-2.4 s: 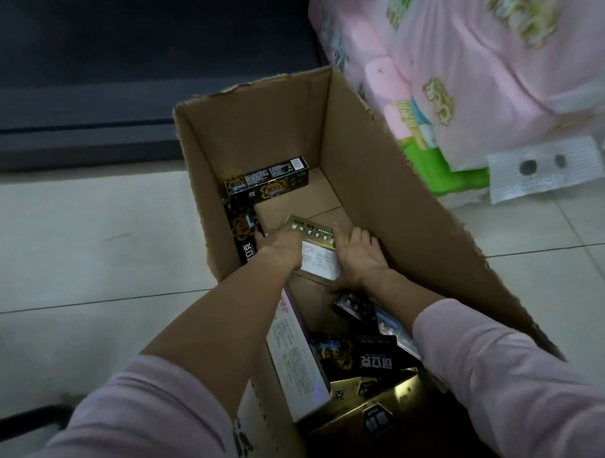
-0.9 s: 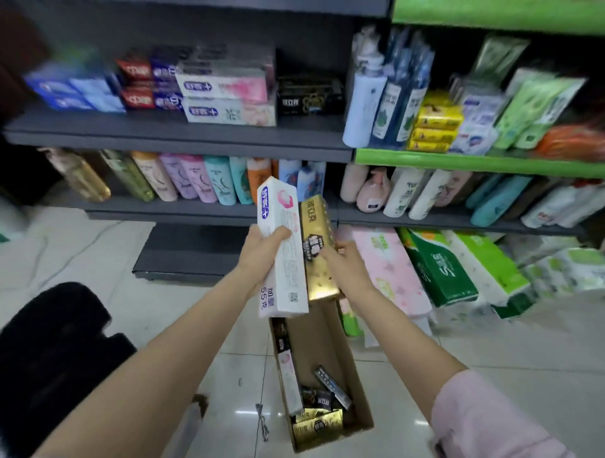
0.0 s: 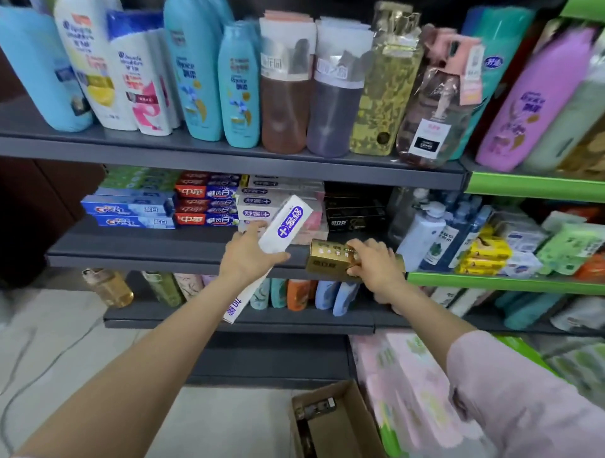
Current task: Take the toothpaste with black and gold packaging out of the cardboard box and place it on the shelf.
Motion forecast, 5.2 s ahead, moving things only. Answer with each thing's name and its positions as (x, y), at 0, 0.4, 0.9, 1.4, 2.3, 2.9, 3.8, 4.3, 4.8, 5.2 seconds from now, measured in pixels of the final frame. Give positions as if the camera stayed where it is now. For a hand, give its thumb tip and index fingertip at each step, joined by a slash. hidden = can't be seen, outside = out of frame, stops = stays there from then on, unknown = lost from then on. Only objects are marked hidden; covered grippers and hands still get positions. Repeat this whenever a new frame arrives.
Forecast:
white toothpaste box with green leaf: (269, 255) (274, 233) (283, 228) (283, 227) (281, 242) (279, 241) (282, 244) (285, 242) (284, 241) (274, 245)
gold toothpaste box: (348, 262) (358, 244) (357, 238) (358, 236) stops
left hand: (288, 253)/(265, 226) (296, 242)/(284, 205) (301, 236)/(297, 196) (297, 241)/(291, 208) (263, 254)/(268, 229) (259, 250)/(260, 232) (263, 246)/(240, 231) (264, 248)/(245, 236) (258, 247)/(242, 240) (273, 275)/(273, 269)
right hand: (350, 266)/(347, 242) (364, 244)/(351, 223) (353, 249)/(351, 223) (316, 210)/(316, 212) (307, 246)/(300, 223) (305, 250)/(292, 226) (311, 252)/(307, 238) (319, 253)/(318, 233) (317, 253)/(315, 232) (330, 291)/(321, 280)

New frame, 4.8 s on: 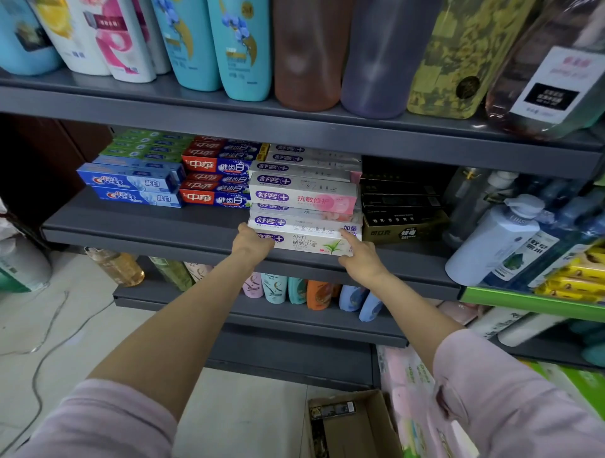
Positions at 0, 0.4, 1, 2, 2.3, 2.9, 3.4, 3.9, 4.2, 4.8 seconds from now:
white toothpaste box with green leaf: (302, 234) (280, 235) stops
pink, white and purple toothpaste box: hidden hidden outside outside outside outside outside (307, 371) (315, 269) (319, 226)
black toothpaste box with gold emblem: hidden hidden outside outside outside outside outside (396, 349) (394, 279) (386, 224)
left hand: (269, 240)/(251, 229) (282, 282)/(283, 273) outside outside outside outside outside (336, 282)/(323, 287) (340, 225)/(329, 230) (343, 209)/(332, 204)
right hand: (344, 254)/(343, 226) (357, 312)/(346, 292) outside outside outside outside outside/(414, 445) (396, 293)/(392, 286) (369, 260)/(396, 245) (369, 249)/(387, 206)

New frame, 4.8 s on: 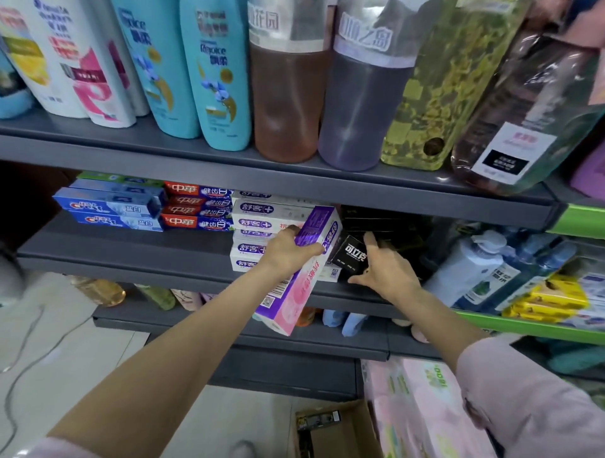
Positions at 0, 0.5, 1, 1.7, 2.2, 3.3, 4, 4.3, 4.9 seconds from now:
pink, white and purple toothpaste box: (298, 271) (300, 269) (294, 279) (298, 273) (307, 253) (278, 234) stops
black toothpaste box with gold emblem: (364, 255) (375, 261) (382, 268) (384, 260) stops
left hand: (322, 245)/(312, 238) (323, 248)/(318, 241) (318, 263)/(307, 253) (311, 244)/(314, 255) (292, 233)/(308, 236) (253, 242)/(267, 216) (275, 273)/(273, 252) (286, 364)/(285, 362) outside
right hand: (348, 279)/(365, 236) (367, 281)/(360, 236) (375, 274)/(364, 250) (373, 272)/(367, 248) (308, 258)/(311, 238) (323, 249)/(306, 227) (333, 275)/(327, 255) (339, 390)/(332, 374) outside

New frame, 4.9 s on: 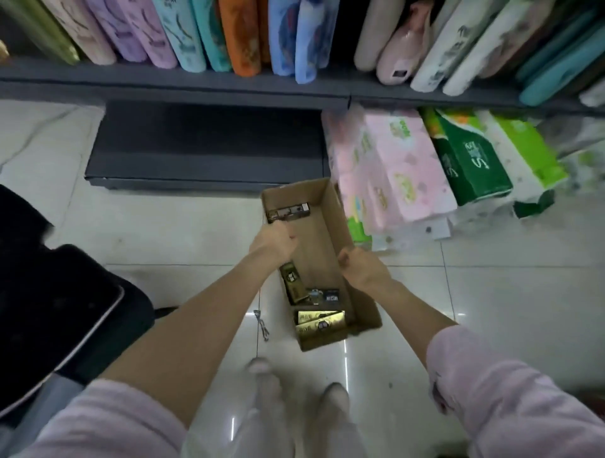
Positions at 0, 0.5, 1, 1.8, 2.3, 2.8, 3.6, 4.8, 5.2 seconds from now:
gold toothpaste box: (293, 281) (293, 281) (293, 282) (324, 255) (256, 16) outside outside outside outside
black toothpaste box with gold emblem: (317, 297) (317, 297) (314, 301) (344, 252) (375, 55) outside outside outside outside
left hand: (293, 234)/(292, 238) (309, 286)/(303, 282) (306, 287)/(298, 283) (325, 263)/(320, 250) (308, 111)/(253, 34) outside outside outside outside
right hand: (345, 263)/(340, 262) (328, 296)/(328, 277) (322, 306)/(318, 288) (342, 254)/(331, 254) (331, 73)/(321, 69) outside outside outside outside

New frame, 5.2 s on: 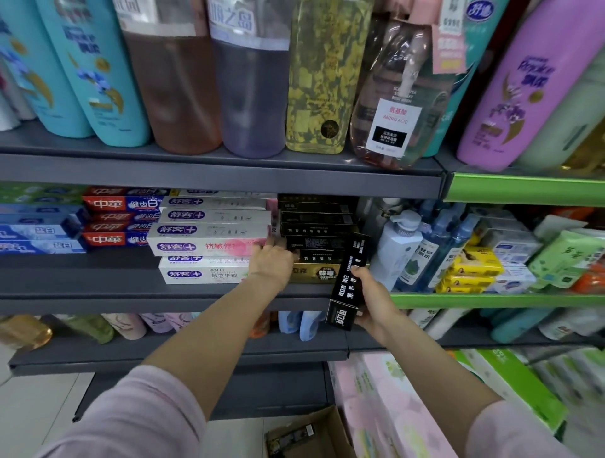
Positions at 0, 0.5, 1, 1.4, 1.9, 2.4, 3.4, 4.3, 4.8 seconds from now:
gold toothpaste box: (314, 266) (320, 251) stops
black toothpaste box with gold emblem: (349, 280) (341, 292) (323, 289) (325, 287) (329, 279) (325, 277) (314, 274) stops
left hand: (279, 262)/(297, 248) (333, 301)/(328, 282) (290, 295)/(300, 276) (299, 297)/(304, 266) (304, 278)/(310, 249) (309, 277)/(299, 248) (302, 234)/(289, 232) (296, 241)/(289, 239) (303, 250)/(294, 237)
right hand: (349, 269)/(339, 278) (335, 281)/(333, 286) (345, 280)/(352, 266) (338, 288)/(349, 282) (340, 289)/(344, 280) (330, 290)/(339, 263) (326, 291)/(334, 234) (325, 291)/(332, 234) (323, 291)/(340, 228)

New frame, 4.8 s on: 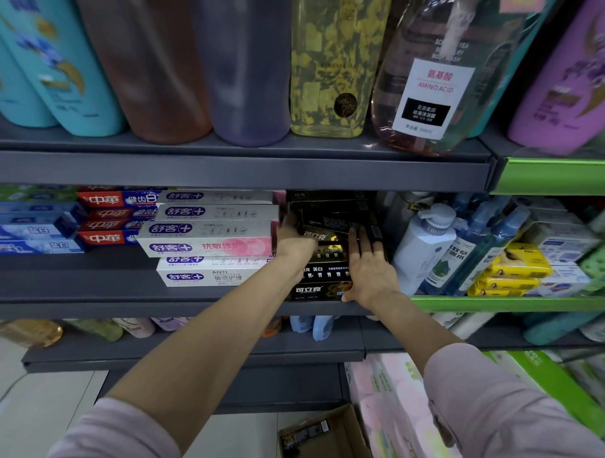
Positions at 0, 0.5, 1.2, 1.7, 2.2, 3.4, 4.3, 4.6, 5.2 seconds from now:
black toothpaste box with gold emblem: (336, 227) (330, 227) (347, 214) (325, 255) (331, 259) (338, 234) (332, 229) (330, 223) (328, 223)
left hand: (314, 248)/(305, 233) (314, 243)/(301, 215) (347, 228)/(336, 198) (298, 269)/(314, 250) (343, 272)/(314, 267) (318, 246)/(311, 224) (320, 216)/(306, 208) (316, 201)/(314, 202) (313, 191)/(306, 186)
right hand: (337, 294)/(356, 223) (337, 294)/(364, 223) (342, 296)/(355, 232) (344, 287)/(358, 245) (345, 282)/(355, 248) (352, 285)/(354, 235) (325, 227)/(335, 211) (324, 226)/(337, 210) (323, 228)/(340, 199)

